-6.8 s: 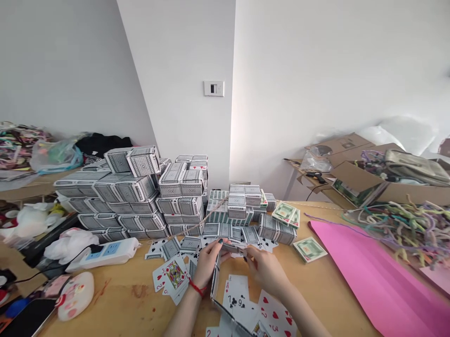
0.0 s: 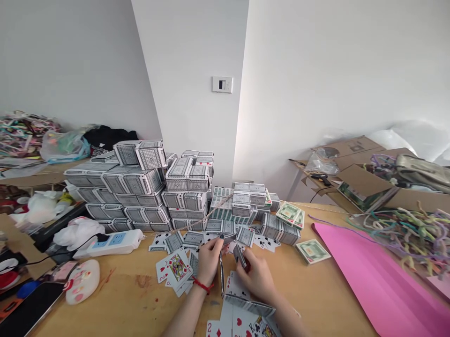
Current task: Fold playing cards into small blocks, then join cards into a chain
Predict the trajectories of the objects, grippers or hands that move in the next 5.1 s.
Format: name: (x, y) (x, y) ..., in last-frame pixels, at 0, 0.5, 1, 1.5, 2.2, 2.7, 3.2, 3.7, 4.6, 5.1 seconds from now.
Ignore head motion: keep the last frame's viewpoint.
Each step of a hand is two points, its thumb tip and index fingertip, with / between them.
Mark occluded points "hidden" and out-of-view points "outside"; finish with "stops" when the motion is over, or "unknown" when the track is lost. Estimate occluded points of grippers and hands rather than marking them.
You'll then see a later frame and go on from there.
chain of folded playing cards: (222, 283) (222, 283) (220, 283) (223, 286) (225, 288) (228, 291) (223, 290) (223, 293) (213, 281) (215, 281)
folded playing card: (240, 256) (239, 253) (242, 250) (248, 253) (249, 256) (252, 256) (250, 255) (250, 254) hidden hidden
black nine playing card: (238, 286) (238, 286) (238, 286) (238, 286) (238, 286) (238, 286) (238, 286) (238, 286) (242, 283) (244, 277)
left hand: (224, 241)/(227, 249) (224, 242)/(227, 250) (223, 240)/(227, 247) (227, 242)/(232, 244) (229, 244)/(236, 246) (233, 248)/(239, 249) (234, 248)/(241, 247) (236, 251)/(241, 245) (220, 239)/(223, 240) (223, 240)/(225, 241)
right hand: (241, 263)/(244, 268) (241, 261)/(243, 266) (243, 257)/(243, 259) (247, 255)/(241, 238) (249, 258)/(243, 241) (249, 257)/(245, 249) (245, 259)/(245, 250) (246, 258)/(247, 252) (244, 282)/(246, 257) (247, 290)/(246, 261)

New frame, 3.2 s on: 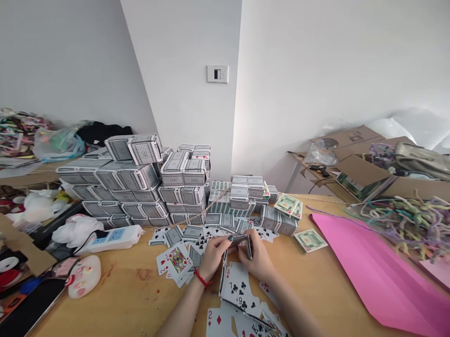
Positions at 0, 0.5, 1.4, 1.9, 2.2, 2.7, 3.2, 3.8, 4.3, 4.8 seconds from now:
chain of folded playing cards: (223, 281) (222, 284) (213, 273) (214, 272) (217, 270) (214, 263) (213, 261) (214, 262) (216, 266) (217, 273)
black nine playing card: (240, 278) (240, 278) (241, 273) (243, 268) (247, 261) (245, 237) (245, 236) (239, 238) stops
left hand: (233, 241)/(239, 239) (235, 243)/(240, 237) (219, 232)/(222, 233) (222, 233)/(224, 234) (222, 232)/(222, 234) (213, 227)/(218, 229) (213, 228)/(218, 226) (214, 227)/(218, 228) (219, 230)/(221, 234) (223, 233)/(226, 236)
right hand: (244, 251)/(243, 242) (245, 250)/(245, 244) (243, 272)/(245, 248) (247, 279)/(245, 253) (258, 260)/(255, 252) (258, 239)/(259, 248) (256, 238)/(258, 247) (250, 245)/(253, 255) (250, 245)/(252, 256) (248, 243)/(249, 251)

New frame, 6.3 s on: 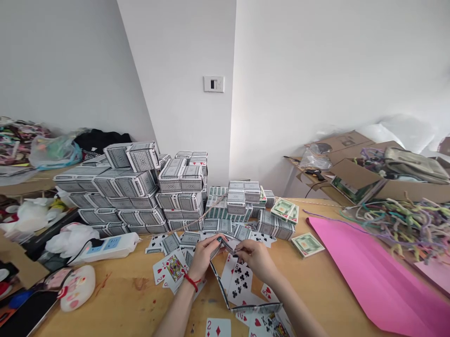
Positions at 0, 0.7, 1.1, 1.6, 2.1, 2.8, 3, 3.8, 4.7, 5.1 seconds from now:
folded playing card: (242, 232) (242, 232) (242, 232) (242, 232) (242, 232) (242, 232) (242, 232) (242, 233) (239, 240) (238, 243)
right hand: (240, 252)/(235, 255) (234, 253)/(234, 258) (239, 246)/(236, 237) (242, 248)/(246, 225) (238, 255)/(231, 238) (241, 249)/(235, 244) (237, 251)/(232, 242) (247, 242)/(246, 227) (242, 247)/(240, 233) (243, 247)/(241, 234)

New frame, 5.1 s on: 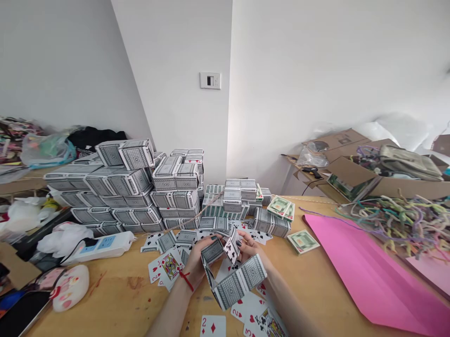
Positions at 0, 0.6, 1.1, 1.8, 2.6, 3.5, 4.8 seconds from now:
folded playing card: (233, 241) (231, 240) (232, 242) (231, 248) (236, 245) (232, 248) (229, 256)
right hand: (239, 245)/(237, 232) (230, 257)/(232, 231) (230, 255)/(232, 236) (227, 260)/(235, 248) (230, 250)/(239, 247) (229, 258)/(234, 236) (242, 289)/(236, 258)

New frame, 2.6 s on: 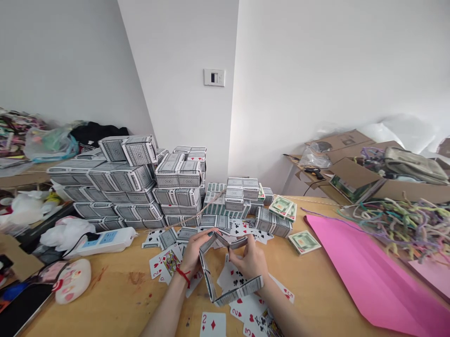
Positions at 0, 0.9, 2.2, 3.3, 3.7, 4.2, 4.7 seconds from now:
folded playing card: (238, 243) (233, 246) (231, 254) (226, 247) stops
two of hearts playing card: (243, 307) (243, 307) (247, 302) (252, 236) (247, 237) (250, 236) (240, 240)
right hand: (231, 249)/(240, 246) (230, 256)/(235, 234) (242, 287)/(236, 256) (258, 232)/(252, 228) (254, 236)/(247, 235) (259, 233)/(251, 232) (252, 237)/(243, 239)

